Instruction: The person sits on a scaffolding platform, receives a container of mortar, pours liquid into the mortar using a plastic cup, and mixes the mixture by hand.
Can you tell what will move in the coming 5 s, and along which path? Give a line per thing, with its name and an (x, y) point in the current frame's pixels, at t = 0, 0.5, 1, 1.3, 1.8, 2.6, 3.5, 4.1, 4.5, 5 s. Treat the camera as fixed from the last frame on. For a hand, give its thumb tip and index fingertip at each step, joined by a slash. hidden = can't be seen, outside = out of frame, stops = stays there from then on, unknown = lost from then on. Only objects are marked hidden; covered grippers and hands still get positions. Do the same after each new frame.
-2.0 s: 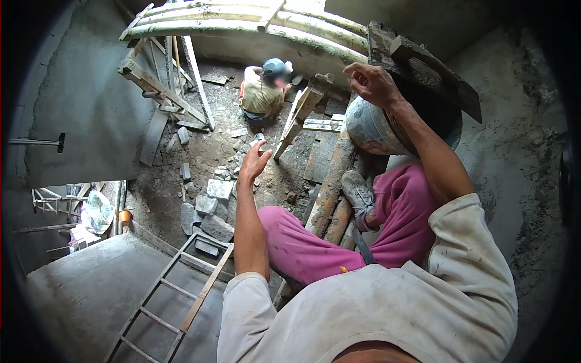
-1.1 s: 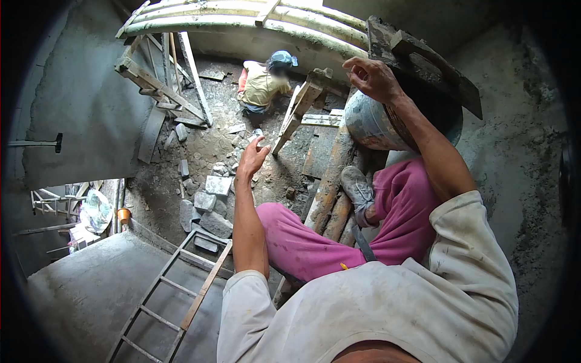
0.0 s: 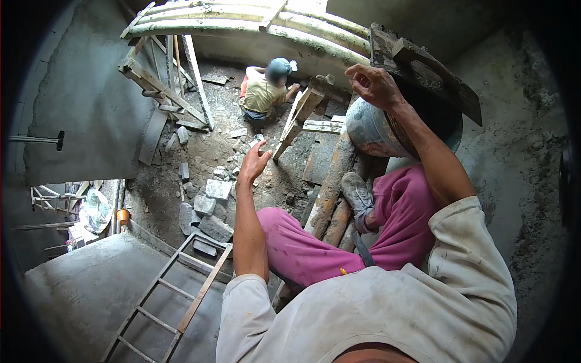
left hand: (271, 152)/(262, 141) (271, 152)/(265, 143) (270, 152)/(265, 142) (270, 152)/(264, 142) (270, 151)/(264, 141) (271, 151)/(265, 141) (259, 111)/(252, 106) (255, 113)/(252, 109) (248, 134)/(243, 133) (244, 140)/(239, 141)

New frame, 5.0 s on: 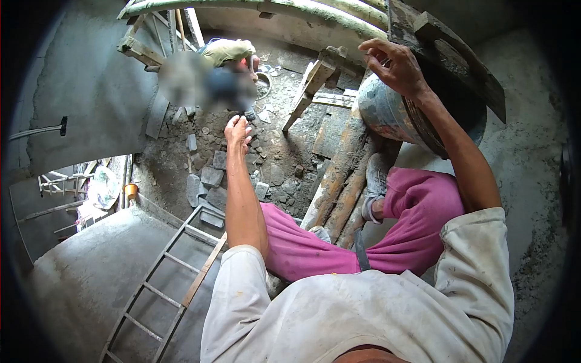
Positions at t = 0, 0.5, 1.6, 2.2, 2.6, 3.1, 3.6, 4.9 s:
small dark mortar bucket: (259, 86) (259, 86) (231, 133) (381, 160) (370, 164) (367, 174) (367, 169) (361, 170)
trowel with wooden handle: hidden hidden (400, 170) (400, 170) (400, 170) (400, 170) (393, 174) (394, 180)
left hand: (244, 117)/(239, 117) (244, 124)/(228, 125) (243, 104)/(236, 124) (383, 169)/(350, 180) (379, 193)/(362, 193) (384, 203)/(374, 203) (371, 208)/(386, 198) (371, 210)/(384, 200)
right hand: (365, 57)/(362, 49) (368, 57)/(361, 49) (367, 53)/(364, 46) (367, 58)/(364, 47) (369, 59)/(365, 48) (378, 112)/(370, 108) (404, 179)/(398, 176) (409, 191)/(401, 185)

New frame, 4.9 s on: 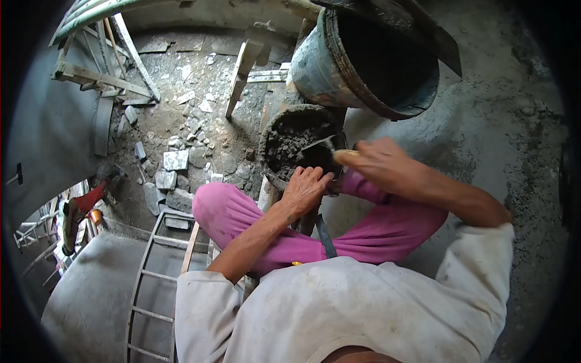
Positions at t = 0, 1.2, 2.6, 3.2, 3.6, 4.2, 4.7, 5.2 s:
trowel with wooden handle: (338, 154) (152, 143) (140, 188) (146, 158) hidden hidden hidden hidden
translucent plastic cup: hidden hidden hidden (432, 67) (397, 95) (366, 106) (371, 87) (396, 48)
left hand: (321, 188)/(333, 174) (144, 137)/(152, 139) (128, 184)/(137, 178) (133, 158)/(143, 150) (253, 100)/(265, 100) (316, 142)/(313, 140) (314, 140)/(314, 138) (302, 112)/(303, 112)
right hand: (358, 164)/(346, 158) (384, 60)/(387, 39) (380, 80)/(373, 73) (453, 62)/(434, 43) (421, 81)/(403, 56) (386, 111)/(372, 86) (385, 109)/(362, 101) (402, 83)/(388, 71)

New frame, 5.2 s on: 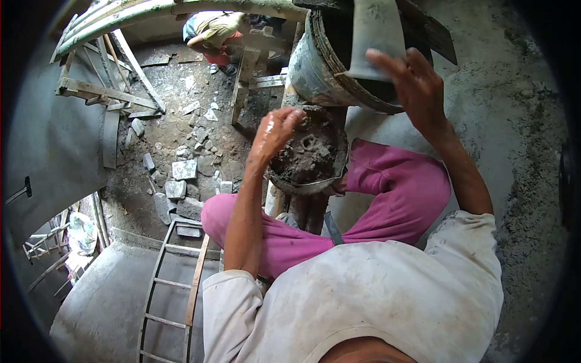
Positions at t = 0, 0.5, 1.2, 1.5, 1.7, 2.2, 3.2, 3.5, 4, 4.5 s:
small dark mortar bucket: (307, 150) (307, 150) (307, 150) (307, 150) (307, 150) (307, 150) (259, 178) (184, 237) (191, 333) (266, 339)
translucent plastic cup: (377, 38) (369, 65) (390, 52) (397, 82) (372, 88) (384, 62) hidden hidden hidden hidden
left hand: (298, 112)/(299, 113) (266, 121)/(265, 123) (288, 140)/(291, 135) (317, 144)/(316, 137) (317, 152)/(318, 147) (304, 136)/(300, 133) (283, 173)/(271, 182) (173, 248)/(183, 255) (178, 352)/(186, 351) (263, 353)/(274, 352)
right hand: (389, 73)/(370, 61) (381, 64)/(374, 52) (401, 58)/(391, 43) (416, 82)/(405, 52) (398, 89)/(383, 58) (402, 69)/(391, 51) (306, 59)/(316, 39) (315, 70)/(312, 43) (314, 62)/(314, 38) (317, 62)/(320, 39)

